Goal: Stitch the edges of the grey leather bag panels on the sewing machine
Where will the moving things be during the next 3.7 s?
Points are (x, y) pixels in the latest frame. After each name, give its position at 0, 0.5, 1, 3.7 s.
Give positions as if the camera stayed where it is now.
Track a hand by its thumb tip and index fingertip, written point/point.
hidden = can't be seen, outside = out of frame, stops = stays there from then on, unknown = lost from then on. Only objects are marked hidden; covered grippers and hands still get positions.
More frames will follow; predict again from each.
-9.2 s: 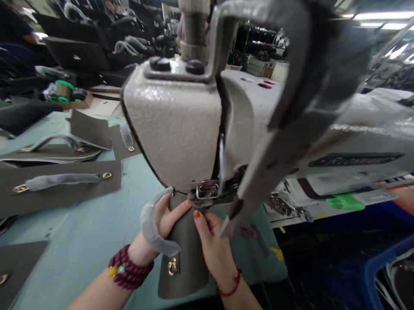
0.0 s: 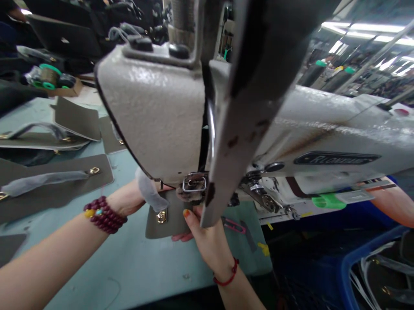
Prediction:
grey leather panel with wrapped handle: (173, 207) (172, 209) (170, 211) (150, 213)
right hand: (184, 209)/(185, 223) (185, 221)/(179, 238) (184, 222)/(184, 242) (201, 221)/(194, 228)

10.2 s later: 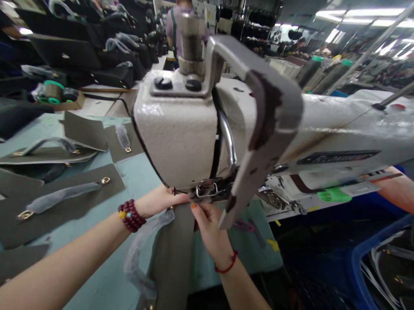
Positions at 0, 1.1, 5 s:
grey leather panel with wrapped handle: (171, 258) (184, 267) (148, 222)
right hand: (194, 204)/(197, 224) (197, 201)/(200, 219) outside

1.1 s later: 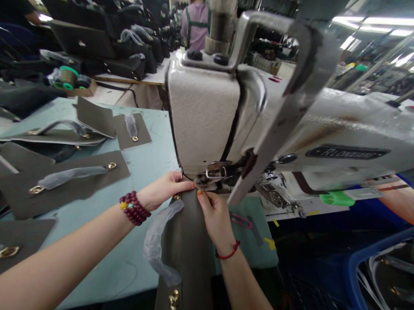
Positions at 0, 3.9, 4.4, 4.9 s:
grey leather panel with wrapped handle: (184, 250) (153, 205) stops
right hand: (200, 191)/(202, 209) outside outside/(258, 294) (266, 300)/(256, 268)

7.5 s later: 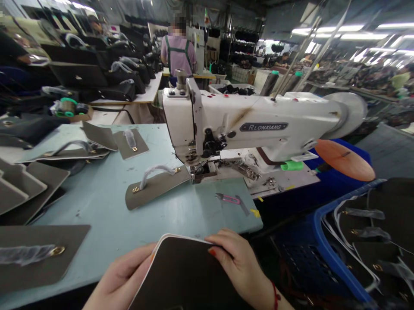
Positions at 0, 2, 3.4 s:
grey leather panel with wrapped handle: (184, 277) (187, 262) (191, 261)
left hand: (153, 257)/(160, 246) (178, 264)/(180, 268) (188, 263)/(194, 264)
right hand: (211, 248)/(205, 242) (195, 258)/(186, 250) (197, 251)/(190, 252)

